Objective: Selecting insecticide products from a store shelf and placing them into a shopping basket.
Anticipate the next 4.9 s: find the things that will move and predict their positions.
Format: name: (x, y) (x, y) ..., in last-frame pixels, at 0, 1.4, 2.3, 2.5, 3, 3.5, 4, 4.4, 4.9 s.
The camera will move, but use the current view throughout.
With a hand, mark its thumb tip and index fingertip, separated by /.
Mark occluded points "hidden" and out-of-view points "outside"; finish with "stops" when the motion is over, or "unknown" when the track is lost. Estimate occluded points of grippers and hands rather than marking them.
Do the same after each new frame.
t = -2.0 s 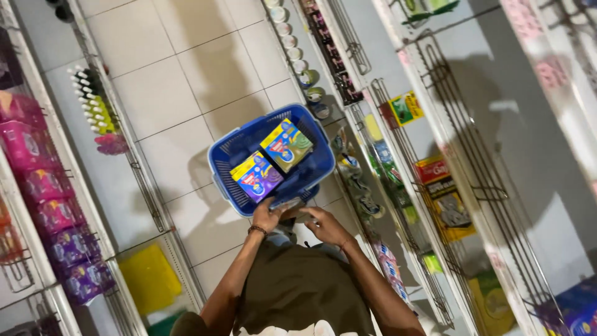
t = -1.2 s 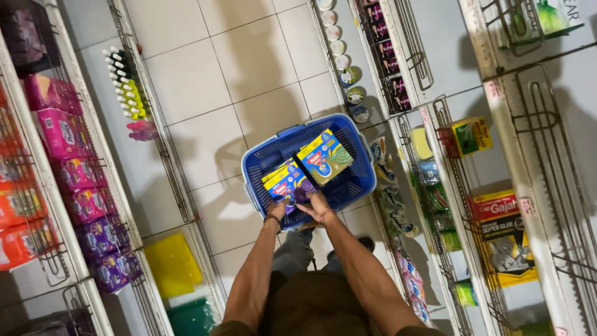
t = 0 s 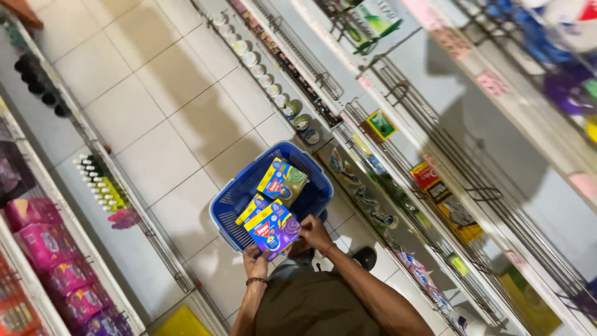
purple Baygon mosquito coil box: (272, 229) outside outside outside outside outside outside stops
left hand: (267, 248)/(255, 244) outside outside outside outside outside (592, 332)/outside (403, 280)/(406, 265) (303, 253)/(302, 241)
right hand: (298, 229)/(301, 226) outside outside outside outside outside outside (453, 309)/(445, 291) (335, 270)/(323, 256)

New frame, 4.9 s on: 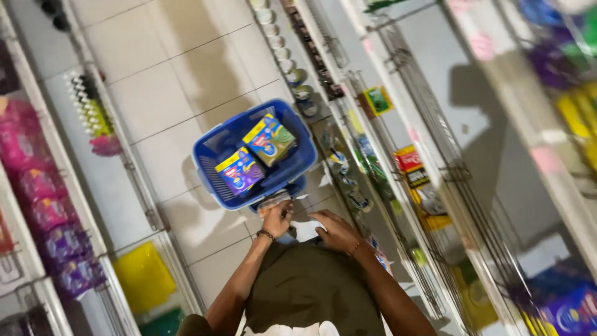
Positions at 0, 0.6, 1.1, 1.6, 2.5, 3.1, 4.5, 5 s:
purple Baygon mosquito coil box: (240, 171) (240, 171) (247, 183) (251, 189) (285, 171) (415, 207) (565, 327) (567, 332)
left hand: (289, 212)/(291, 201) (247, 194)/(240, 189) (249, 191)/(233, 192) (245, 197)/(233, 194) (269, 185)/(261, 167) (400, 213)/(405, 189) (576, 311)/(571, 298) (583, 316)/(580, 302)
right hand: (318, 230)/(309, 216) (269, 195)/(264, 187) (256, 190)/(256, 175) (266, 193)/(268, 191) (305, 189)/(307, 181) (428, 258)/(431, 250) outside outside

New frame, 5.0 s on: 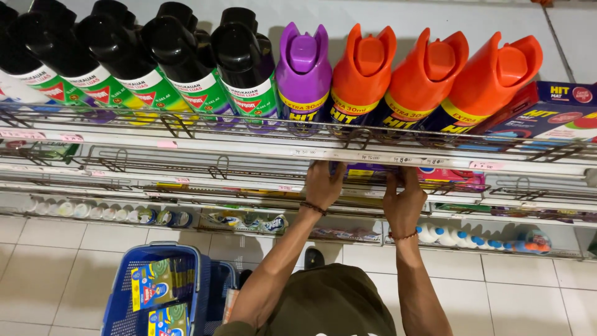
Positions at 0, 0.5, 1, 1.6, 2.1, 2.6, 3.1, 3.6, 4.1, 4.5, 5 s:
green Baygon mosquito coil box: (154, 284) (154, 284) (154, 284) (154, 284) (154, 284) (154, 284) (154, 284) (161, 269) (164, 269) (143, 255) (117, 177)
left hand: (344, 163)/(338, 156) (341, 160)/(338, 158) (308, 182)/(302, 165) (232, 266)/(217, 255) (192, 298)/(175, 298) (194, 310)/(178, 311) (186, 308)/(177, 310) (181, 281)/(176, 287) (175, 286)/(164, 289) (149, 282)/(133, 278) (106, 219)/(88, 200)
right hand: (392, 173)/(398, 166) (389, 174)/(398, 162) (376, 198)/(390, 178) (245, 256)/(237, 252) (210, 295)/(198, 289) (192, 306)/(178, 302) (189, 299)/(178, 294) (179, 265)/(166, 246) (175, 268)/(177, 249) (166, 261)/(164, 243) (152, 207)/(150, 181)

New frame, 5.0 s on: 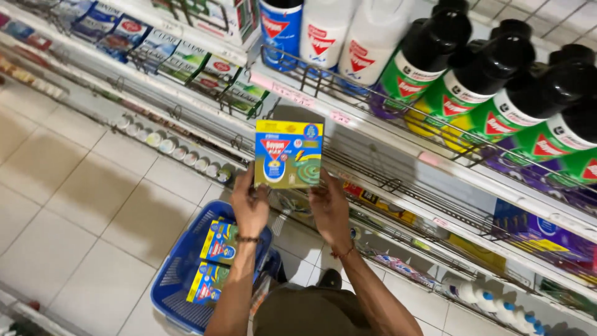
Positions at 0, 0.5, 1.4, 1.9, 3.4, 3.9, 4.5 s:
green Baygon mosquito coil box: (289, 154) (303, 108) (307, 113) (297, 127) stops
green Baygon mosquito coil box: (220, 241) (220, 241) (220, 241) (220, 241) (228, 248) (223, 238) (278, 178)
left hand: (261, 188)/(252, 164) (282, 109)/(286, 95) (290, 113)/(283, 111) (264, 142)/(260, 127) (233, 265)/(229, 270) (219, 264)/(215, 263) (243, 200)/(240, 192)
right hand: (311, 196)/(320, 170) (321, 137)/(326, 117) (304, 137)/(312, 123) (313, 160)/(324, 140) (243, 249)/(245, 235) (247, 238)/(246, 230) (300, 216)/(306, 195)

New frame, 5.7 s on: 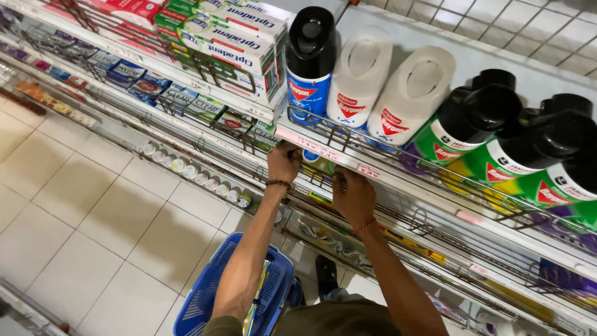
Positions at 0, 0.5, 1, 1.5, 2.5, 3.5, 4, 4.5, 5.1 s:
green Baygon mosquito coil box: (225, 280) (225, 280) (225, 280) (225, 280) (240, 295) (278, 225) (304, 181) (305, 177) (305, 175)
left hand: (297, 151)/(299, 145) (283, 170)/(276, 156) (248, 277)/(241, 272) (258, 307)/(245, 310) (248, 315)/(241, 316) (252, 255)/(247, 241) (278, 179)/(277, 164) (282, 164)/(285, 162) (283, 166)/(286, 159)
right hand: (334, 178)/(336, 170) (334, 189)/(341, 171) (280, 248)/(272, 239) (258, 293)/(251, 281) (256, 294)/(256, 288) (304, 265)/(305, 244) (322, 213)/(330, 190) (315, 204)/(325, 182) (322, 208)/(323, 190)

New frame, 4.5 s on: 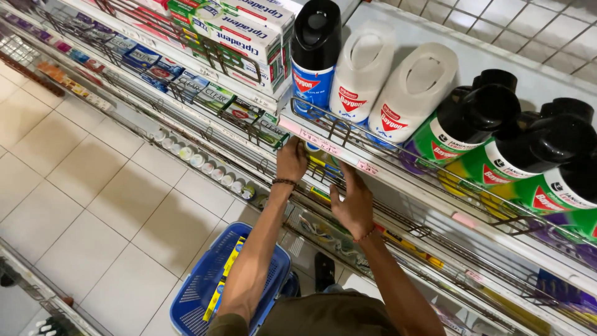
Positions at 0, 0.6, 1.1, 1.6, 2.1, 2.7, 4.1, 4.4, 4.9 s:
green Baygon mosquito coil box: (234, 256) (234, 256) (234, 256) (234, 256) (234, 256) (241, 271) (281, 200) (311, 168) (327, 159)
left hand: (300, 143)/(304, 141) (301, 145)/(304, 138) (279, 219)/(274, 203) (277, 293)/(274, 289) (256, 296)/(250, 293) (262, 286)/(247, 292) (262, 225)/(256, 214) (283, 185)/(279, 174) (302, 140)/(306, 143)
right hand: (333, 185)/(345, 162) (340, 188)/(342, 170) (331, 223)/(330, 208) (291, 283)/(282, 272) (271, 272)/(263, 266) (256, 273)/(252, 265) (308, 228)/(310, 212) (333, 202)/(338, 183) (344, 173)/(353, 161)

